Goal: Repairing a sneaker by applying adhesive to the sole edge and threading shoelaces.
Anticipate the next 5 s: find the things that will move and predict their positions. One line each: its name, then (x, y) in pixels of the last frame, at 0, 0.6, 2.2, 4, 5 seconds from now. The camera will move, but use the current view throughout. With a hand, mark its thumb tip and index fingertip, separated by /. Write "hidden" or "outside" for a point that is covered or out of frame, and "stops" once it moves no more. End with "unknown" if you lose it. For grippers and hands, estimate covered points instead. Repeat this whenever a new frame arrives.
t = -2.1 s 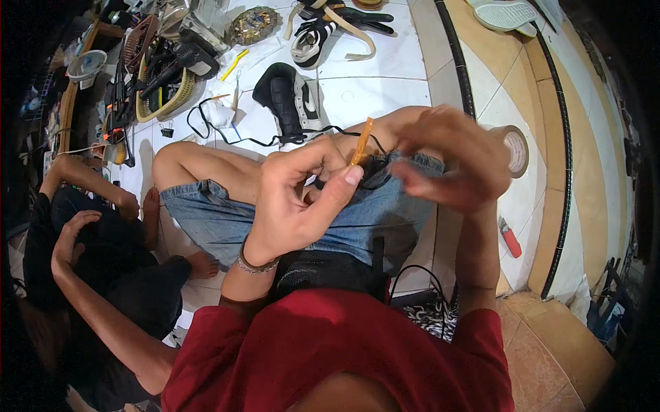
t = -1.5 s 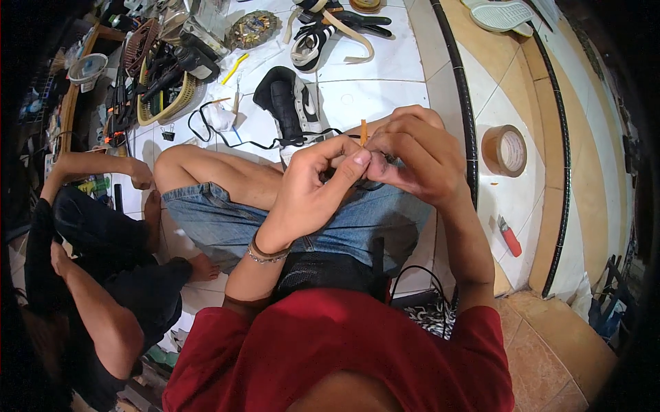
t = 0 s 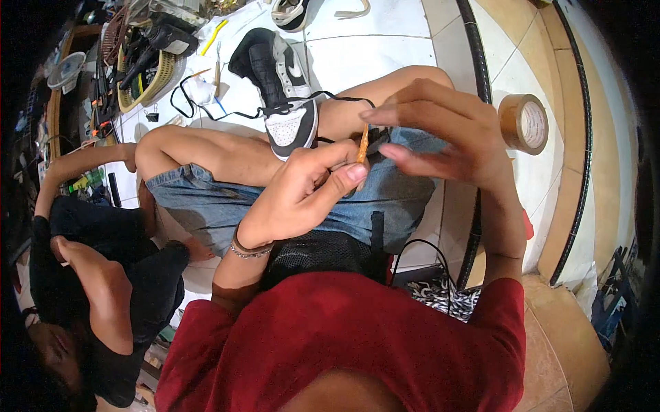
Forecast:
black shoelace with taped tips: (363, 144) (368, 161) (370, 168) (249, 138) (249, 138)
left hand: (363, 170)/(352, 184) (340, 166)/(350, 186) (309, 163)/(336, 216) (62, 201)/(61, 192) (58, 197)/(50, 182)
right hand: (393, 148)/(379, 118) (384, 169)/(381, 140) (406, 162)/(414, 161) (408, 167)/(405, 151) (457, 226)/(460, 222)

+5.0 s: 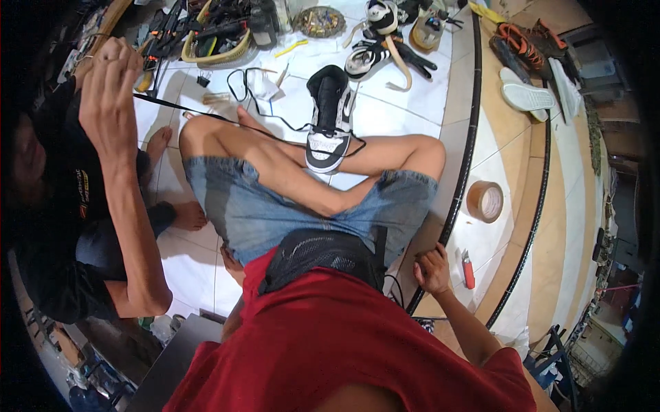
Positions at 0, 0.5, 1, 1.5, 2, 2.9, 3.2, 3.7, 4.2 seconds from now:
red utility knife: (467, 270) (467, 270) (467, 270) (485, 264) (387, 213) (370, 208) (370, 204) (371, 202) (403, 212)
left hand: (113, 79)/(119, 58) (130, 74)/(136, 50) (217, 241)/(227, 229) (238, 228)/(223, 216) (379, 198)/(402, 189) (345, 180)/(367, 177) (345, 182)/(364, 175) (348, 184)/(366, 175) (380, 209)/(382, 190)
right hand: (416, 264)/(419, 261) (414, 264)/(420, 264) (434, 257)/(443, 254) (480, 262)/(484, 254) (403, 203)/(378, 223) (380, 227)/(378, 210) (387, 217)/(390, 207) (383, 220)/(388, 208) (396, 227)/(403, 211)

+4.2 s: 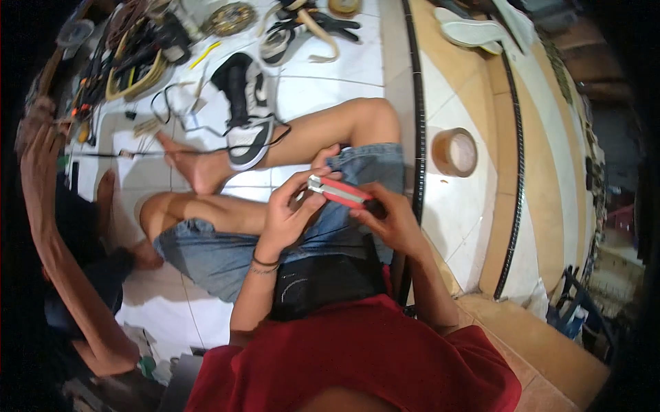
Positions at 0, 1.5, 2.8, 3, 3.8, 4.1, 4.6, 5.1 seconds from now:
black shoelace with taped tips: (214, 150) (214, 150) (214, 150) (214, 150) (214, 150) (214, 150) (215, 143) (214, 129)
red utility knife: (343, 194) (465, 80) stops
left hand: (323, 198)/(323, 175) (292, 180)/(292, 185) (302, 188)/(299, 181) (319, 182)/(314, 173) (278, 200)/(297, 177) (241, 127)/(248, 128) (195, 88)/(195, 85) (197, 98)/(199, 93)
right hand: (354, 214)/(358, 193) (511, 129)/(522, 117) unknown

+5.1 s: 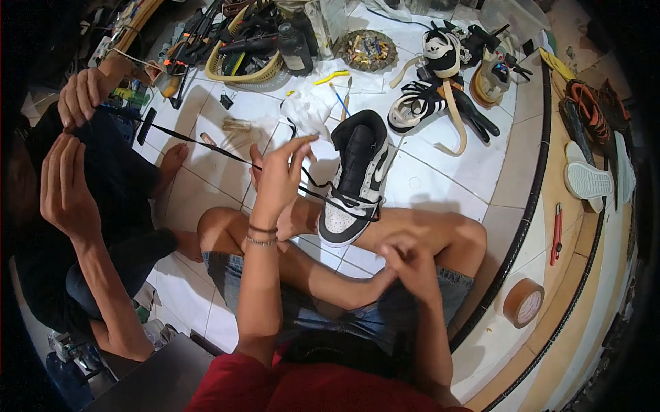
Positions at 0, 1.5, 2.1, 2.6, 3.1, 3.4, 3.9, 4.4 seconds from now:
black shoelace with taped tips: (309, 180) (319, 182) (331, 188) (320, 184) (324, 189) (327, 188) (321, 183) (323, 184)
left hand: (304, 143)/(307, 136) (347, 195)/(347, 198) (325, 181)/(328, 190) (327, 185)/(324, 180) (327, 186)/(328, 182) (332, 185)/(331, 181) (325, 187)/(325, 181) (327, 184)/(325, 180)
right hand: (382, 248)/(379, 245) (350, 187)/(354, 183) (349, 179)/(358, 190) (348, 190)/(354, 187) (346, 195)/(351, 187) stops

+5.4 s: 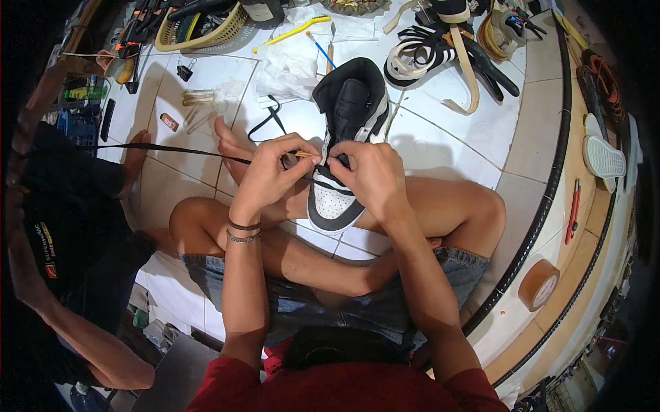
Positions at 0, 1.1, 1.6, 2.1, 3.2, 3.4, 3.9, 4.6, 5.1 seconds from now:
black shoelace with taped tips: (305, 156) (314, 159) (316, 160) (317, 162) (337, 159) (330, 159) (324, 155) (322, 159) (319, 161)
black and white high-top sneaker: (348, 142) (351, 144) (348, 141) (345, 139) (344, 147) (342, 155) (343, 158) stops
left hand: (314, 160)/(313, 154) (321, 166)/(318, 155) (324, 174)/(316, 158) (319, 163)/(311, 156) (305, 155)/(308, 139) (309, 152)/(311, 142) (313, 147)/(307, 145) (313, 150)/(315, 141) (313, 148)/(310, 144)
right hand: (332, 162)/(336, 155) (339, 166)/(344, 163) (336, 165)/(340, 156) (332, 157)/(334, 156) (360, 155)/(361, 143) (341, 148)/(331, 138) (335, 144)/(328, 138) (335, 152)/(327, 144) (332, 156)/(329, 144)

